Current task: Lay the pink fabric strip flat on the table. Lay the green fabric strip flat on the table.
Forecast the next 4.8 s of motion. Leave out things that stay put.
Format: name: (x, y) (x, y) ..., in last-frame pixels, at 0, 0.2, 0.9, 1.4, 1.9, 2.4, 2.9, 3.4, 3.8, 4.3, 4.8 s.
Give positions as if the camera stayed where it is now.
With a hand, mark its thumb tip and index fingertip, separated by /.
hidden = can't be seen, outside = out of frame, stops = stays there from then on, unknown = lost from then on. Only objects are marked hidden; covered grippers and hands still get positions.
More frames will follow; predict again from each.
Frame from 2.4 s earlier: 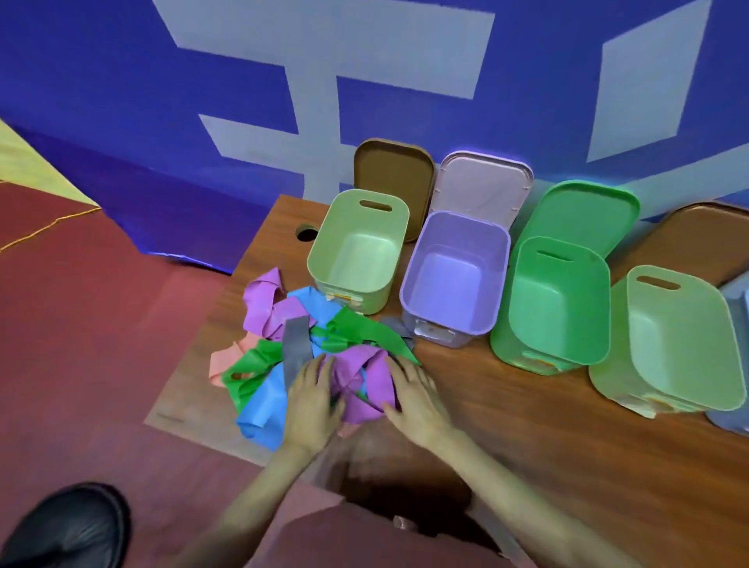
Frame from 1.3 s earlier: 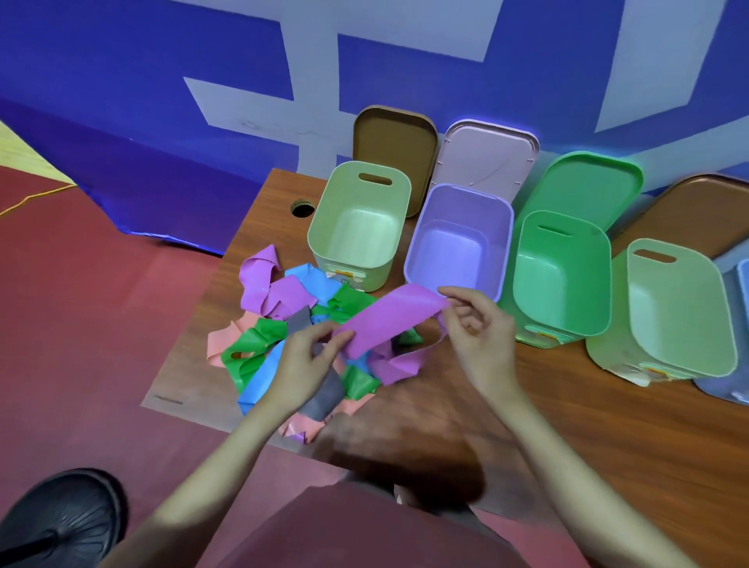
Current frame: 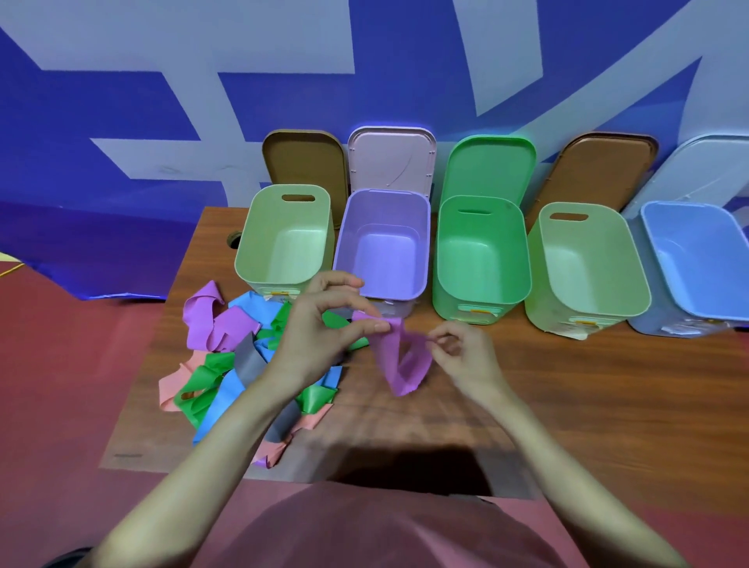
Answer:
pink fabric strip: (398, 357) (402, 345) (377, 367) (384, 397) (393, 401) (393, 393) (394, 400) stops
green fabric strip: (282, 320) (282, 320) (282, 320) (282, 320) (282, 320) (282, 320) (282, 320) (298, 315) (299, 317) (295, 305) (301, 290)
left hand: (396, 329)/(383, 313) (410, 314)/(399, 310) (353, 293)/(350, 291) (362, 327)/(373, 322) (386, 329)/(388, 326) (375, 332)/(379, 322) (281, 316)/(274, 307) (280, 314)/(282, 315) (287, 317)/(281, 325) (285, 295)/(287, 295) (296, 257)/(298, 256)
right hand: (430, 345)/(425, 339) (424, 361)/(409, 350) (408, 434)/(406, 441) (394, 458)/(402, 474) (391, 456)/(403, 458) (395, 438)/(412, 434) (362, 378)/(368, 351) (357, 350)/(357, 316) (346, 362)/(340, 326) (351, 338)/(347, 306) (328, 319)/(326, 299)

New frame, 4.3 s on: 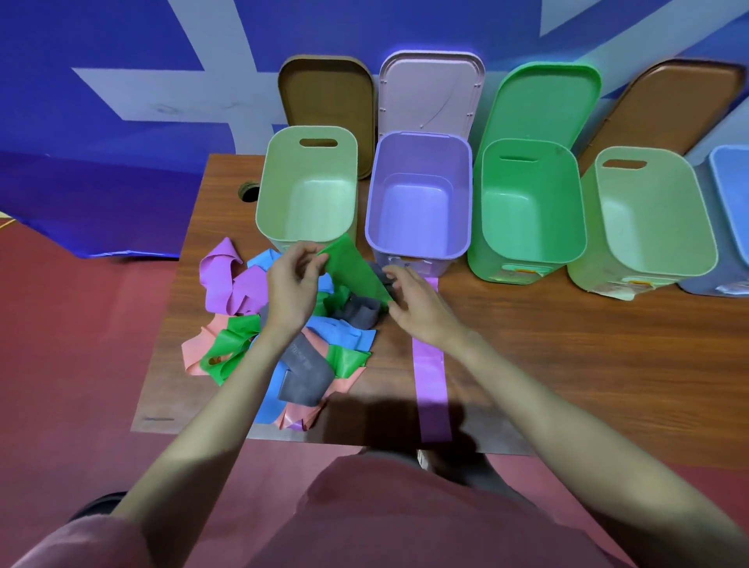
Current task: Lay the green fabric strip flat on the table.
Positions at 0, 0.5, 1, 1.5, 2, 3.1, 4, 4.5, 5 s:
green fabric strip: (352, 269) (375, 252) (382, 253) (337, 259) (297, 246) (314, 282) (442, 268) (459, 266) (443, 308)
gray fabric strip: (360, 310) (360, 310) (360, 310) (356, 313) (358, 304) (383, 308) stops
left hand: (320, 256)/(323, 256) (341, 212)/(346, 211) (343, 187)/(361, 186) (292, 187)/(312, 195) (261, 186)/(261, 192) (226, 208)/(231, 211) (373, 165)/(378, 190) (351, 196)/(364, 199) (328, 243)/(333, 239)
right hand: (391, 301)/(385, 267) (370, 282)/(366, 260) (395, 295)/(402, 284) (369, 322)/(375, 297) (352, 276)/(363, 269) (401, 280)/(405, 286) (413, 327)/(426, 281) (478, 326)/(478, 311) (493, 332)/(502, 288)

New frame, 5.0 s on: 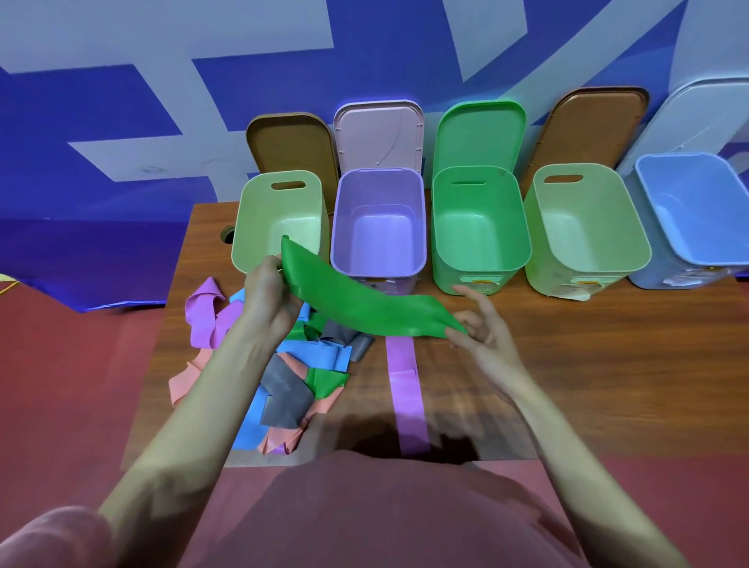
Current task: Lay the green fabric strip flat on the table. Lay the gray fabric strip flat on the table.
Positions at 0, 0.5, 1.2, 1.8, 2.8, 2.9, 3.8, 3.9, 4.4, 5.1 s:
green fabric strip: (365, 308) (376, 315) (368, 307) (363, 312) (427, 374) (434, 379) (456, 374) (454, 375) stops
left hand: (287, 268)/(289, 264) (306, 265)/(308, 277) (296, 258)/(295, 270) (279, 273)/(269, 263) (353, 321)/(361, 321) (363, 326)/(379, 326) (422, 300)/(430, 299) (422, 300)/(431, 300) (436, 301)/(435, 293) (316, 320)/(311, 311)
right hand: (446, 335)/(449, 295) (466, 330)/(462, 319) (465, 335)/(464, 327) (468, 338)/(454, 340) (510, 408)/(515, 404) (512, 421)/(518, 417) (475, 461)/(479, 457) (469, 460)/(476, 458) (460, 450)/(473, 452) (394, 388)/(392, 367)

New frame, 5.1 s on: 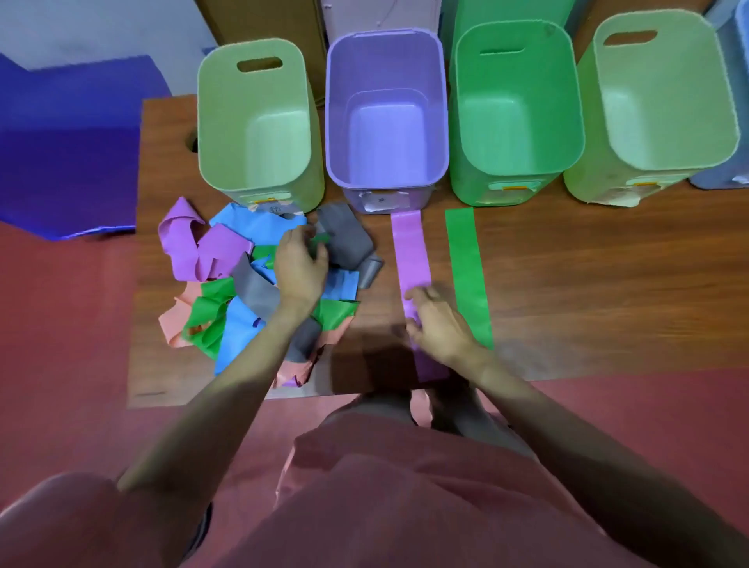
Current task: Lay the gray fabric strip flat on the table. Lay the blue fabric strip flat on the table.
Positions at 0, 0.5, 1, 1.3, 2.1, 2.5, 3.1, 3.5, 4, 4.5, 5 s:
gray fabric strip: (348, 238) (355, 243) (336, 231) (331, 231) (321, 202) (386, 216) (474, 269) (507, 297) (539, 305) (539, 298) (523, 294)
left hand: (318, 245)/(311, 234) (343, 228)/(328, 217) (318, 213)/(311, 217) (312, 220)/(303, 225) (313, 223)/(287, 204) (385, 270)/(380, 259) (367, 259)/(362, 257) (463, 213)/(470, 209) (526, 222)/(523, 217) (507, 228)/(507, 224) (440, 254)/(430, 250)
right hand: (412, 319)/(409, 295) (383, 288)/(380, 255) (353, 262)/(367, 214) (356, 249)/(348, 241) (341, 173)/(331, 169) (388, 179)/(376, 176) (577, 276)/(576, 278) (561, 369)/(564, 360) (542, 391)/(553, 380) (550, 374)/(549, 359) (502, 329)/(498, 322)

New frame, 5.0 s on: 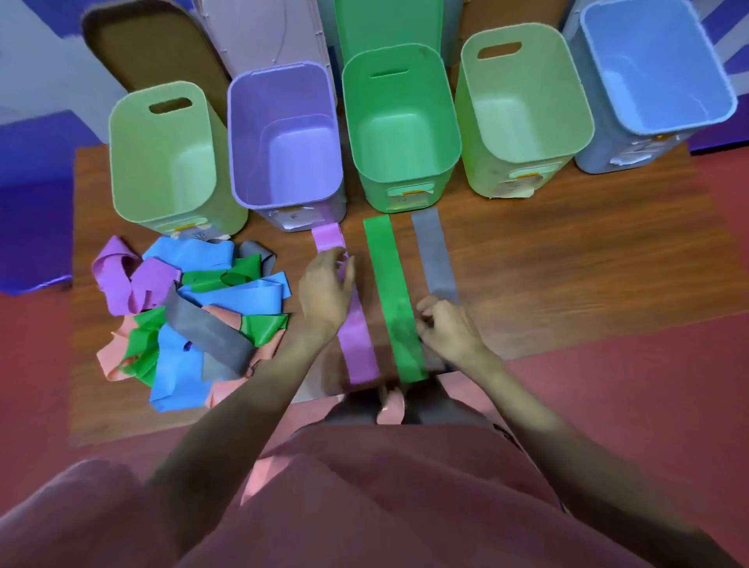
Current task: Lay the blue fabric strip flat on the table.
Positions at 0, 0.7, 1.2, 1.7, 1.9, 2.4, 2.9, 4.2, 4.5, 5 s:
blue fabric strip: (240, 297) (240, 297) (242, 300) (205, 281) (170, 278) (192, 281) (266, 287) (372, 300) (391, 294) (438, 285)
left hand: (350, 258)/(343, 256) (234, 305)/(235, 286) (230, 315)/(224, 295) (192, 278)/(195, 268) (177, 268)/(180, 259) (180, 261)/(185, 255) (230, 278)/(253, 276) (342, 301)/(360, 285) (354, 305)/(368, 292) (367, 323)/(359, 325)
right hand: (418, 322)/(417, 316) (287, 309)/(280, 274) (277, 305)/(270, 282) (244, 276)/(243, 257) (245, 248)/(243, 242) (245, 242)/(222, 246) (312, 270)/(303, 262) (427, 252)/(410, 265) (465, 230)/(431, 239) (519, 218)/(507, 195)

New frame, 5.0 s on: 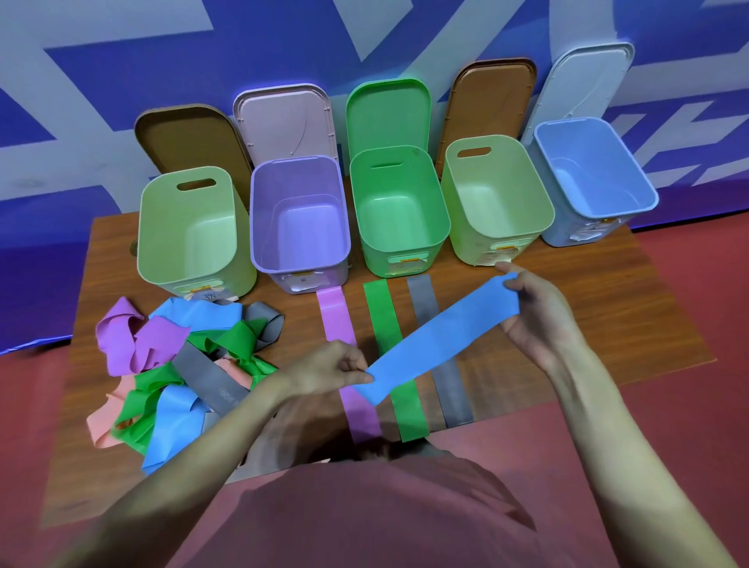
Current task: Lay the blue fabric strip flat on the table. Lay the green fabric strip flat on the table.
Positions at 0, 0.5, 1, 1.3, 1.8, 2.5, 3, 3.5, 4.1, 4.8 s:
blue fabric strip: (439, 338) (449, 323) (471, 329) (472, 344) (494, 341) (477, 338) (472, 334) stops
green fabric strip: (231, 340) (231, 340) (231, 340) (231, 340) (231, 340) (231, 340) (231, 340) (231, 340) (218, 320) (239, 299)
left hand: (372, 377)/(366, 379) (360, 350)/(353, 339) (389, 339)/(386, 333) (389, 313)/(395, 302) (454, 269)/(461, 267) (444, 270)/(452, 264) (431, 303)/(434, 290) (271, 359)/(273, 343) (199, 315)/(199, 322) (211, 271)/(213, 277)
right hand: (503, 282)/(492, 263) (531, 288)/(525, 269) (554, 308)/(546, 293) (564, 359)/(561, 351) (517, 405)/(532, 401) (495, 397)/(509, 397) (489, 393)/(511, 377) (355, 385)/(360, 367) (284, 374)/(289, 339) (243, 343)/(253, 273)

